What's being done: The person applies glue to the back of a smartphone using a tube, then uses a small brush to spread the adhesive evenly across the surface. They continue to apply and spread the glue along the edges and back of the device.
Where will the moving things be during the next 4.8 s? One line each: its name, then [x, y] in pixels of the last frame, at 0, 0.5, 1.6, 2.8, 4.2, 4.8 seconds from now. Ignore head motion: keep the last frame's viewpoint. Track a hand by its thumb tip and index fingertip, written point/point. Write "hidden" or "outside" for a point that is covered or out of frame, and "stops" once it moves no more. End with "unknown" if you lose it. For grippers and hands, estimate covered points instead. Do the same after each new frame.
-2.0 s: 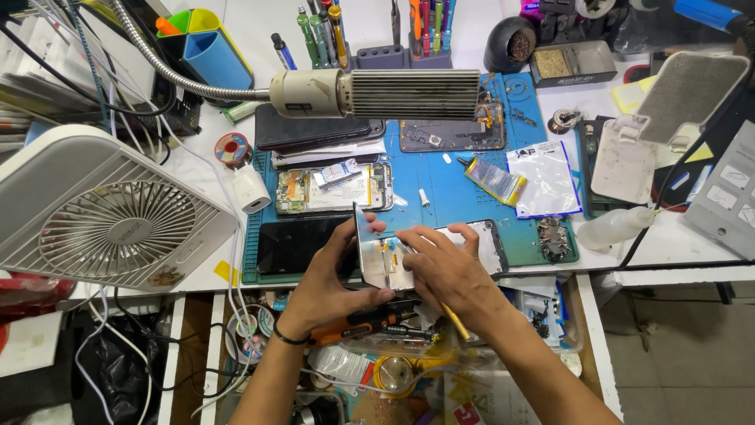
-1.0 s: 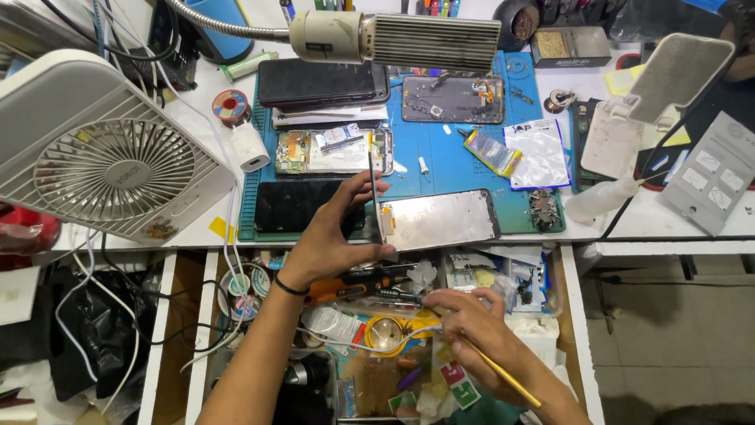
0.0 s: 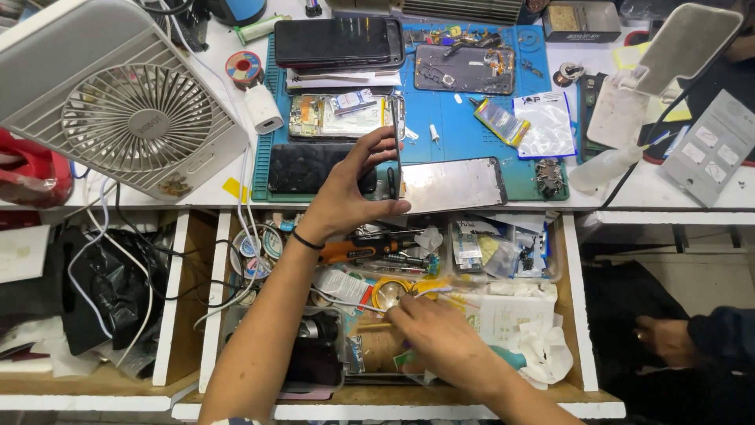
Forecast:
small brush with yellow handle: [426, 349] [367, 352] [398, 335] stops
yellow and grey glue tube: [500, 122] [500, 122] [492, 105] [656, 175] [438, 182] [430, 178]
right hand: [413, 370]/[398, 321] [395, 342]/[384, 340] [485, 118]/[493, 95] [620, 221]/[654, 134] [422, 182]/[425, 164] [419, 182]/[418, 165]

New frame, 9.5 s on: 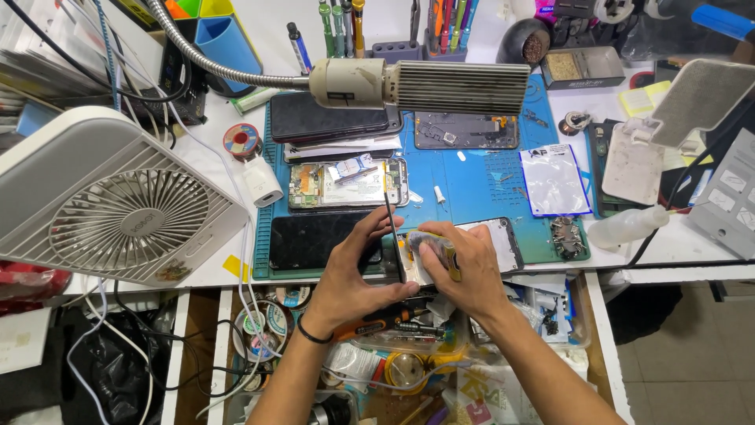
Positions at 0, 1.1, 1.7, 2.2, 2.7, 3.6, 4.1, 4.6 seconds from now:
yellow and grey glue tube: [434, 249] [443, 248] [442, 248] [445, 248] [450, 247] stops
right hand: [421, 249]/[419, 234] [430, 249]/[426, 234] [429, 248]/[425, 233] [433, 248]/[429, 233] stops

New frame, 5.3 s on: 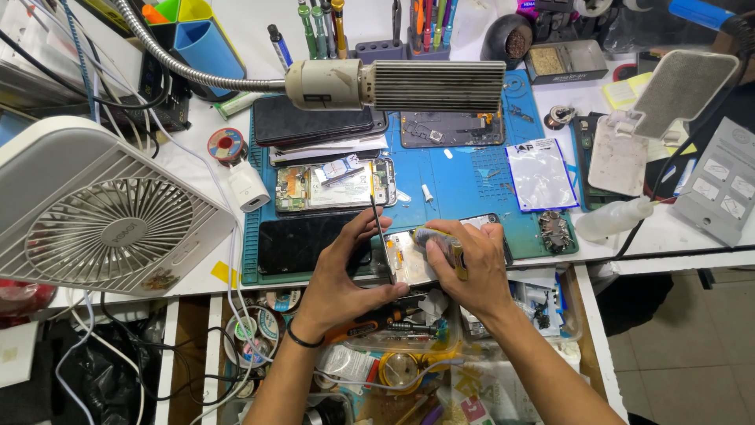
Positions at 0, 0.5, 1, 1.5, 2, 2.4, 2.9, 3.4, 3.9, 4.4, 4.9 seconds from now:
yellow and grey glue tube: [444, 246] [447, 244] [451, 244] [453, 243] [463, 242] [455, 242] [459, 243] stops
right hand: [429, 243]/[426, 229] [435, 243]/[431, 229] [438, 243]/[435, 229] [440, 242]/[438, 228] [448, 240]/[448, 225] [440, 242]/[439, 226] [444, 241]/[443, 225] stops

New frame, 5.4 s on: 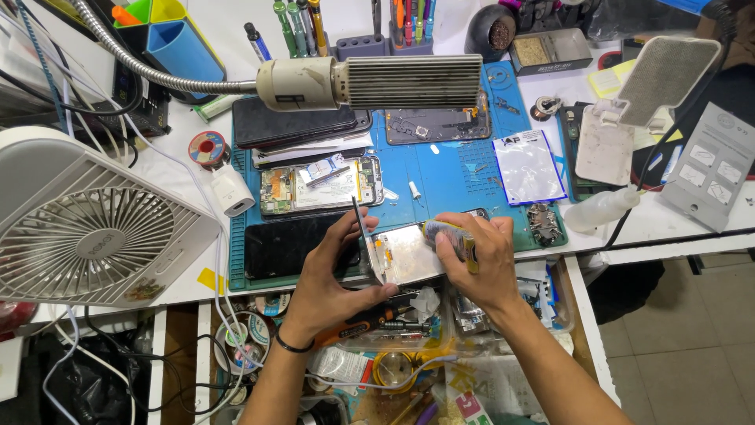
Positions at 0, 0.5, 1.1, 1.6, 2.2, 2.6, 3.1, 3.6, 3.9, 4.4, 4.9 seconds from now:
yellow and grey glue tube: [453, 238] [454, 239] [458, 237] [470, 235] [462, 236] [465, 235] [468, 234] [472, 234] [471, 234] [472, 234] [478, 233]
right hand: [439, 238]/[436, 223] [439, 237]/[435, 223] [443, 236]/[440, 221] [453, 230]/[452, 215] [447, 234]/[446, 219] [449, 232]/[447, 217] [452, 231]/[450, 216] [458, 230]/[456, 215] [456, 231]/[453, 218] [458, 231]/[456, 216] [464, 231]/[461, 217]

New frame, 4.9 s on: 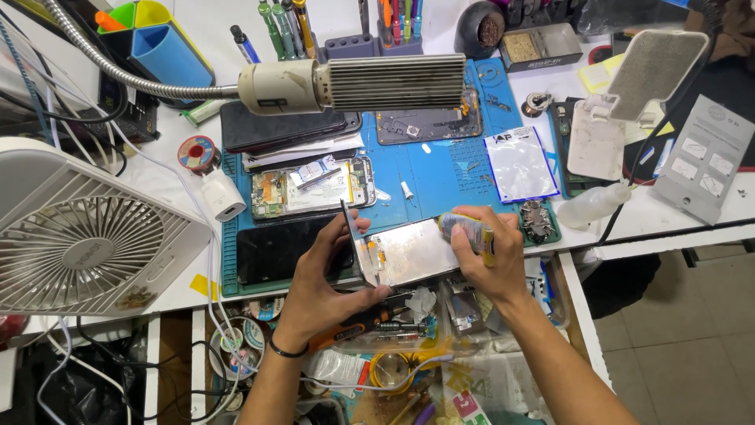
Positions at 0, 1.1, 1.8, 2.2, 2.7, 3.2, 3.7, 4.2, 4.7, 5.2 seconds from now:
yellow and grey glue tube: [471, 231] [473, 232] [477, 232] [480, 232] [494, 228] [494, 228] [481, 231] [485, 230] [489, 229] [493, 229]
right hand: [456, 230]/[453, 216] [456, 230]/[455, 216] [463, 230]/[460, 216] [466, 229]/[463, 215] [475, 223]/[474, 210] [476, 223]/[473, 207] [466, 226]/[463, 212] [468, 226]/[465, 211] [472, 225]/[469, 210] [477, 225]/[475, 208]

